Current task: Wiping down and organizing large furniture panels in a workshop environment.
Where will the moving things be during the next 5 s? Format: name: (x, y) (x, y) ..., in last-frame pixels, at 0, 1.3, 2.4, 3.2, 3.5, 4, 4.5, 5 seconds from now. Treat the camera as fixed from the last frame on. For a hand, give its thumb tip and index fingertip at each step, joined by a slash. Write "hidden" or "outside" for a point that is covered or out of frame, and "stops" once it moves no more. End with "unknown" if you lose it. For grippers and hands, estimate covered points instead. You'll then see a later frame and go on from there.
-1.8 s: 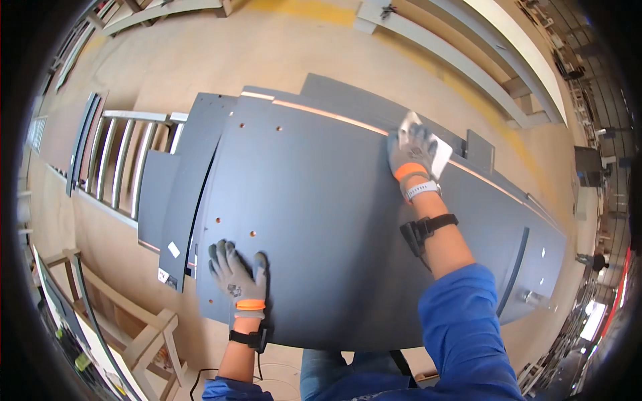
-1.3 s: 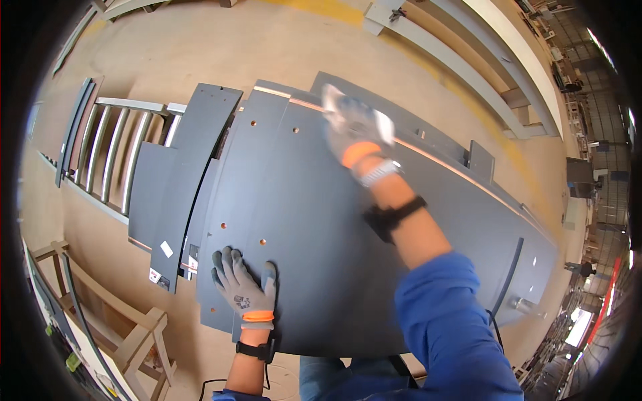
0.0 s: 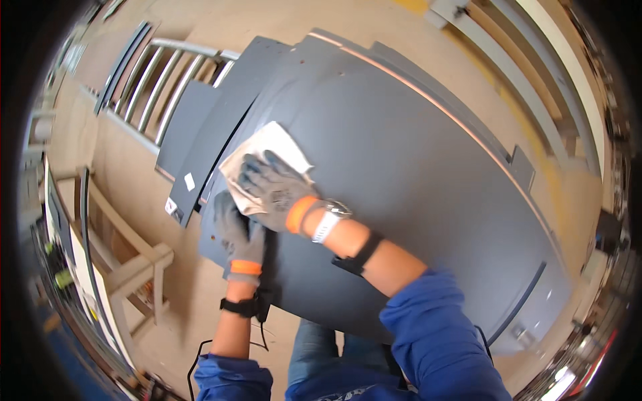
white wiping cloth: (265, 163) (256, 223) (260, 271) (383, 316) (463, 343) stops
large dark gray furniture panel: (371, 185) (356, 234) (356, 237) (397, 262) (394, 259) (373, 249) (375, 235) (378, 240)
left hand: (250, 220)/(234, 204) (238, 279)/(260, 275) (229, 254)/(260, 264) (220, 240)/(232, 233) (216, 235)/(228, 226) (220, 245)/(235, 230) (226, 236)/(246, 234) (219, 233)/(240, 225)
right hand: (255, 190)/(247, 163) (245, 256)/(238, 229) (240, 298)/(238, 276) (356, 323)/(366, 311) (450, 342)/(459, 338) (461, 339)/(466, 332) (464, 338)/(468, 335) (459, 340)/(468, 335)

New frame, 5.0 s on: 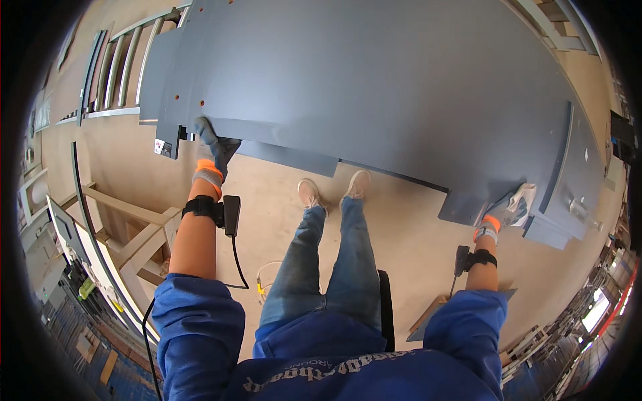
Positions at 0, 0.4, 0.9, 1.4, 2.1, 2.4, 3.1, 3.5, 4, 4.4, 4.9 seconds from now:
white wiping cloth: (524, 202) (521, 200) (518, 202) (518, 204) (515, 202) (516, 202) (516, 203) (518, 201) (410, 162) (455, 164) (494, 167)
large dark gray furniture panel: (376, 80) (382, 75) (390, 69) (396, 59) (392, 55) (394, 56) (396, 55) (402, 55) (392, 67) (371, 53) (380, 40)
left hand: (196, 117)/(222, 113) (197, 115)/(221, 113) (193, 119)/(216, 112) (197, 118)/(216, 112) (198, 119)/(217, 114) (198, 119)/(218, 116) (196, 119)/(217, 114) (197, 120)/(217, 114) (252, 123)/(276, 126) (312, 133)/(308, 133) (301, 131)/(303, 135)
right hand: (515, 196)/(522, 190) (510, 198)/(517, 194) (507, 199)/(516, 198) (507, 202)/(513, 199) (501, 202)/(510, 201) (505, 200)/(515, 197) (505, 202)/(515, 198) (500, 198)/(515, 195) (380, 190)/(393, 162) (423, 185)/(445, 157) (423, 151)/(435, 131)

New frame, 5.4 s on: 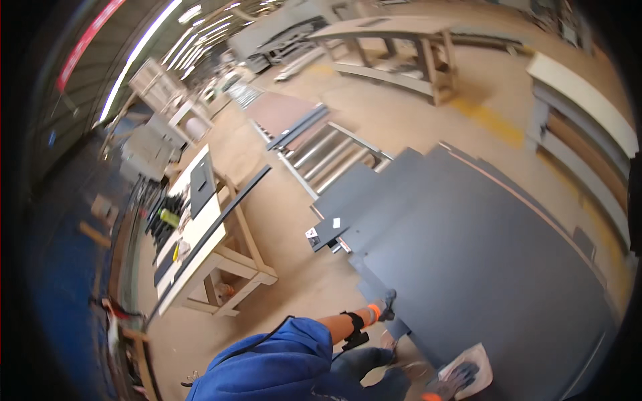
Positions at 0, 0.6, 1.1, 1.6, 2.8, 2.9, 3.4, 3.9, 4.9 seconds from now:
white wiping cloth: (468, 369) outside (451, 289) (585, 333) (550, 329) (551, 329) (561, 314) (314, 362) outside
large dark gray furniture panel: (481, 266) (486, 307) (475, 299) (469, 308) (475, 286) stops
left hand: (394, 305)/(388, 299) (356, 271)/(365, 290) (353, 281)/(362, 285) (361, 289)/(366, 291) (316, 363)/(318, 369) (344, 357)/(344, 363) (359, 349)/(358, 358) (326, 372)/(325, 376) (446, 344)/(466, 331)
right hand: (453, 365)/(473, 355) outside (446, 297)/(446, 283) (583, 321)/(589, 316) (541, 320)/(554, 314) (540, 323)/(555, 314) (549, 300)/(560, 297) (318, 356)/(315, 349) outside

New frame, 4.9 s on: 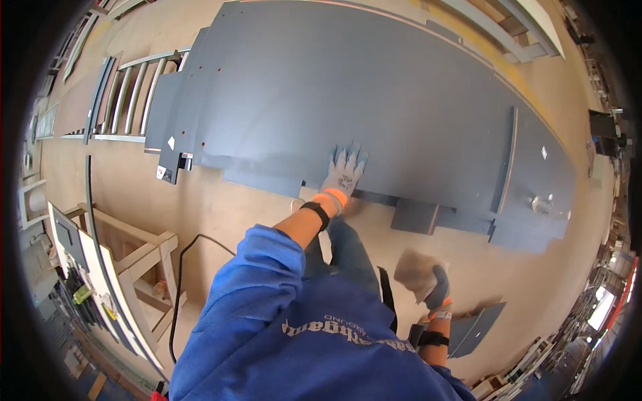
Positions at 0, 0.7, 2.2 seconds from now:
white wiping cloth: (418, 274) (442, 269) (579, 163)
large dark gray furniture panel: (356, 100) (343, 113) outside
left hand: (352, 174)/(364, 151) (343, 194)/(354, 171) unknown
right hand: (438, 265)/(424, 258) (462, 264)/(449, 256) (584, 194)/(594, 184)

